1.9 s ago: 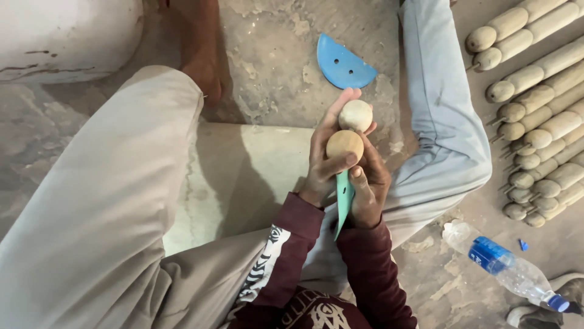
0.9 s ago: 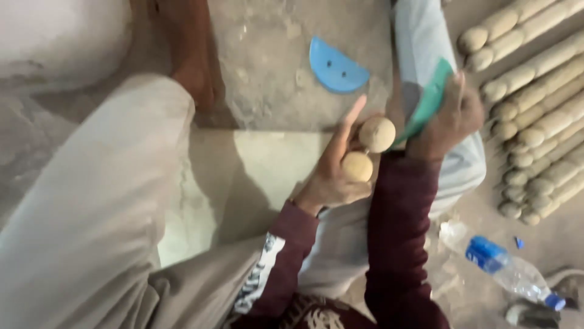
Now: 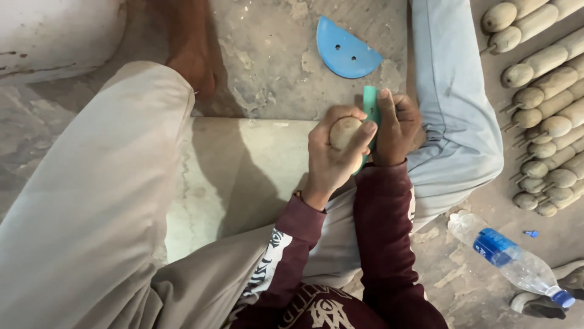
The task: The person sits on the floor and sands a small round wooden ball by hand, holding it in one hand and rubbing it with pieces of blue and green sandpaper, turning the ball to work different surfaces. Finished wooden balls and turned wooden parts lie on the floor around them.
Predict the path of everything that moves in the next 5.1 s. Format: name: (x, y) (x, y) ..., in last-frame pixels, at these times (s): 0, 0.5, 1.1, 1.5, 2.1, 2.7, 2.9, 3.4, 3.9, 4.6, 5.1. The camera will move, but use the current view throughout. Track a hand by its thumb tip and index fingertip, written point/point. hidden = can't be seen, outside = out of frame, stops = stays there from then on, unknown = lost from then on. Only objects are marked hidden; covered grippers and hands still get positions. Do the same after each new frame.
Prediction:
pair of round-ended wooden handles: (347, 135) (341, 131) (368, 142) (348, 124) (349, 140) (350, 115) (348, 121) (329, 117) (326, 141) (318, 144) (314, 145)
green half-round sanding piece: (370, 121) (385, 126) (387, 121) (363, 122) (370, 142) (370, 107) (365, 115) (342, 129) (340, 117) (319, 126) (327, 146)
left hand: (375, 128)/(364, 124) (375, 125)/(352, 117) (367, 146)/(366, 124) (363, 135)/(355, 115) (358, 142)/(362, 129) (353, 117)/(356, 111) (345, 104)/(349, 86) (329, 111)/(340, 96) (317, 137)/(321, 123) (307, 141)/(316, 134) (309, 141)/(313, 128)
right hand: (386, 93)/(379, 110) (407, 92)/(395, 107) (397, 87)/(386, 102) (381, 104)/(384, 96) (409, 84)/(408, 108) (358, 127)/(381, 84) (337, 169)/(376, 93) (313, 183)/(357, 100) (347, 146)/(345, 99) (328, 143)/(316, 111) (335, 154)/(323, 139)

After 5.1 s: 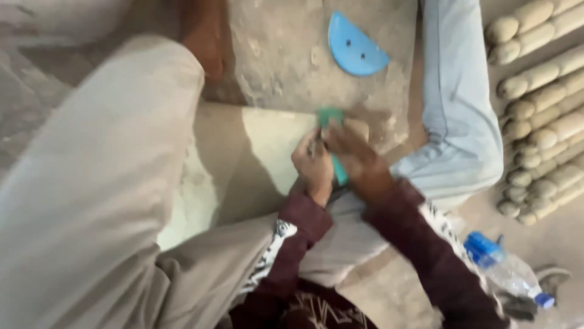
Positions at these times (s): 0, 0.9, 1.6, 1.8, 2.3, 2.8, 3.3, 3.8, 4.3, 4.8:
pair of round-ended wooden handles: (320, 144) (324, 134) (328, 134) (331, 132) (325, 128) (337, 106) (330, 138) (332, 124) (326, 124) (327, 117)
green half-round sanding piece: (334, 146) (336, 130) (341, 123) (343, 115) (337, 133) (346, 88) (352, 156) (378, 120) (339, 127) (336, 101)
left hand: (316, 140)/(320, 127) (310, 130)/(316, 119) (315, 129)/(323, 119) (318, 131)/(324, 120) (326, 123)/(323, 120) (338, 158)/(336, 145) (311, 130)/(323, 122) (340, 129)/(324, 119) (324, 131)/(330, 140) (330, 177)/(318, 168)
right hand: (342, 155)/(331, 139) (353, 154)/(335, 118) (345, 145)/(340, 108) (343, 135)/(343, 101) (334, 145)/(336, 118) (337, 153)/(332, 132) (356, 167)/(358, 146) (380, 136)/(387, 107) (340, 146)/(337, 114) (328, 126)/(333, 118)

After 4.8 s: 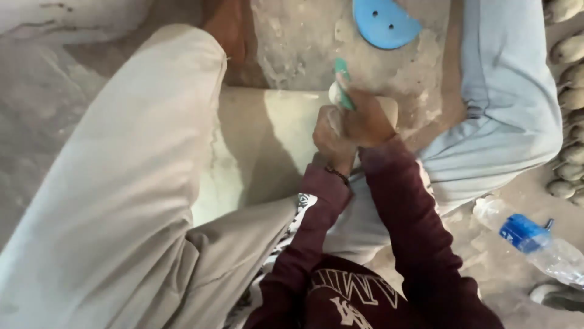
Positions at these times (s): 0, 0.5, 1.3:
pair of round-ended wooden handles: (335, 102) (340, 126) (326, 133)
green half-round sanding piece: (344, 86) (348, 140) (368, 115)
left hand: (339, 164)/(327, 155) (353, 181)/(338, 178) (303, 146)/(307, 140)
right hand: (335, 112)/(341, 103) (342, 166)/(343, 135) (359, 136)/(376, 105)

